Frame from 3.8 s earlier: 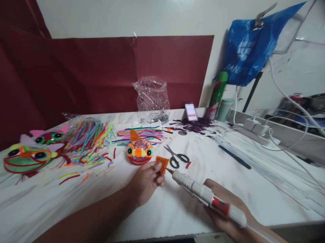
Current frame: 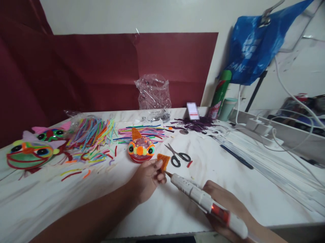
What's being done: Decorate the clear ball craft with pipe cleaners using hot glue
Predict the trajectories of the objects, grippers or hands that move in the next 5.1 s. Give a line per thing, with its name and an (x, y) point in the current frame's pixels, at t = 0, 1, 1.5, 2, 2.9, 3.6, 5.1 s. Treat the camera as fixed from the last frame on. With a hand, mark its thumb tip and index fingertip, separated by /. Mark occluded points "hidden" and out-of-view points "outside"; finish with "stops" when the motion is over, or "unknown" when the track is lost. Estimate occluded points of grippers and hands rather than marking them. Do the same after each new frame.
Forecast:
white hot glue gun: (207, 202) (213, 191) (215, 181) (216, 172) (205, 158) stops
orange pipe cleaner ear: (164, 161) (164, 162) (164, 162) (164, 162) (157, 166) (146, 133) (145, 136)
left hand: (164, 160)/(161, 166) (165, 162)/(162, 168) (165, 161)/(163, 168) (166, 161)/(162, 168) (157, 170)/(152, 177) (134, 162)/(141, 149) (137, 161)/(143, 153)
right hand: (210, 207)/(206, 214) (209, 195)/(210, 203) unknown

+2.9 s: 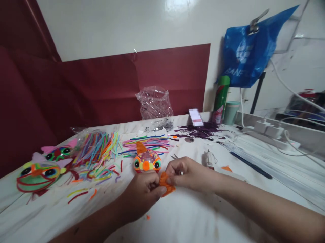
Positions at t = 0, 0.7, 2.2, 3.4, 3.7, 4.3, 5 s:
orange pipe cleaner ear: (166, 184) (151, 146) (150, 150) stops
left hand: (166, 188)/(161, 196) (141, 178)/(147, 164) (144, 177)/(150, 168) (142, 176)/(149, 167) (142, 175)/(149, 167) (143, 175)/(149, 168) (146, 180)/(148, 167)
right hand: (168, 184)/(170, 184) (153, 143)/(156, 147) (152, 147)/(154, 149) (152, 147)/(154, 151) (151, 147)/(153, 151) (151, 148)/(154, 153) (145, 163)/(146, 153)

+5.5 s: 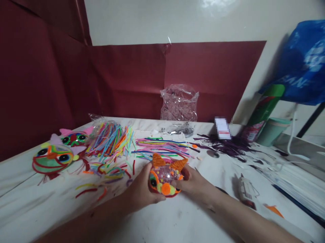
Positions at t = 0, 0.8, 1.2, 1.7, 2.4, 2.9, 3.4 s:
orange pipe cleaner ear: (178, 165) (184, 176) (184, 178) (178, 162) stops
left hand: (163, 199)/(156, 163) (158, 187)/(154, 160) (159, 186)/(154, 160) (165, 194)/(155, 165) stops
right hand: (172, 182)/(169, 166) (170, 191)/(169, 156) (171, 192)/(169, 156) (177, 167)/(174, 156) (176, 165)/(174, 165) stops

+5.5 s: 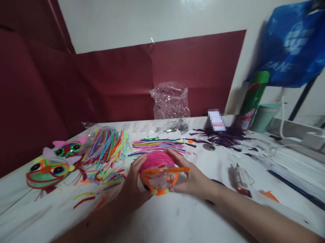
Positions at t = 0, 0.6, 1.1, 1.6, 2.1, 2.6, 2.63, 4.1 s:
orange pipe cleaner ear: (179, 170) (184, 174) (172, 160) (175, 163) (175, 164) (173, 163) (173, 163) (177, 164)
clear ball craft with orange nose: (158, 173) (159, 175) (160, 178) (162, 181) (162, 181) (161, 179) (161, 179) (163, 183)
left hand: (153, 188)/(144, 158) (153, 188)/(146, 163) (158, 195)/(153, 165) (162, 199)/(155, 167) (161, 200)/(154, 166) (160, 197)/(155, 168) (160, 198)/(155, 168) (164, 204)/(158, 168)
right hand: (169, 193)/(166, 150) (171, 189)/(167, 152) (171, 162)/(167, 162) (169, 163)/(174, 168) (169, 164)/(175, 169) (176, 154)/(171, 159) (176, 154)/(171, 160) (170, 165)/(173, 170)

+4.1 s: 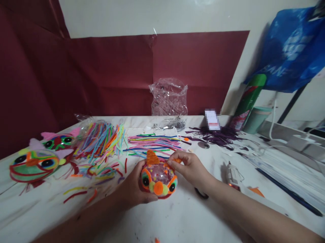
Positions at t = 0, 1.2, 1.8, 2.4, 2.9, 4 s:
orange pipe cleaner ear: (174, 161) (163, 149) (164, 147) (163, 151) (162, 156) (165, 159)
clear ball craft with orange nose: (158, 179) (154, 168) (156, 165) (155, 170) (154, 175) (156, 178)
left hand: (158, 199)/(153, 164) (152, 178)/(149, 157) (148, 176)/(145, 158) (152, 182)/(149, 160) (150, 174)/(148, 160) (151, 176)/(152, 159)
right hand: (167, 161)/(169, 166) (162, 177)/(158, 163) (164, 172)/(160, 162) (163, 181)/(156, 162) (163, 173)/(158, 162) (166, 162)/(163, 161)

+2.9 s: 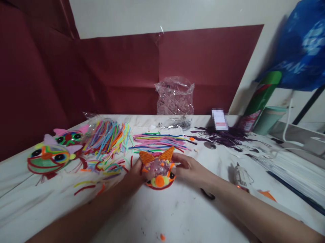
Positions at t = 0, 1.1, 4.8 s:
left hand: (155, 171)/(154, 158) (156, 173)/(157, 157) (163, 185)/(154, 159)
right hand: (169, 171)/(163, 160) (172, 160)/(169, 159) (196, 181)/(193, 175)

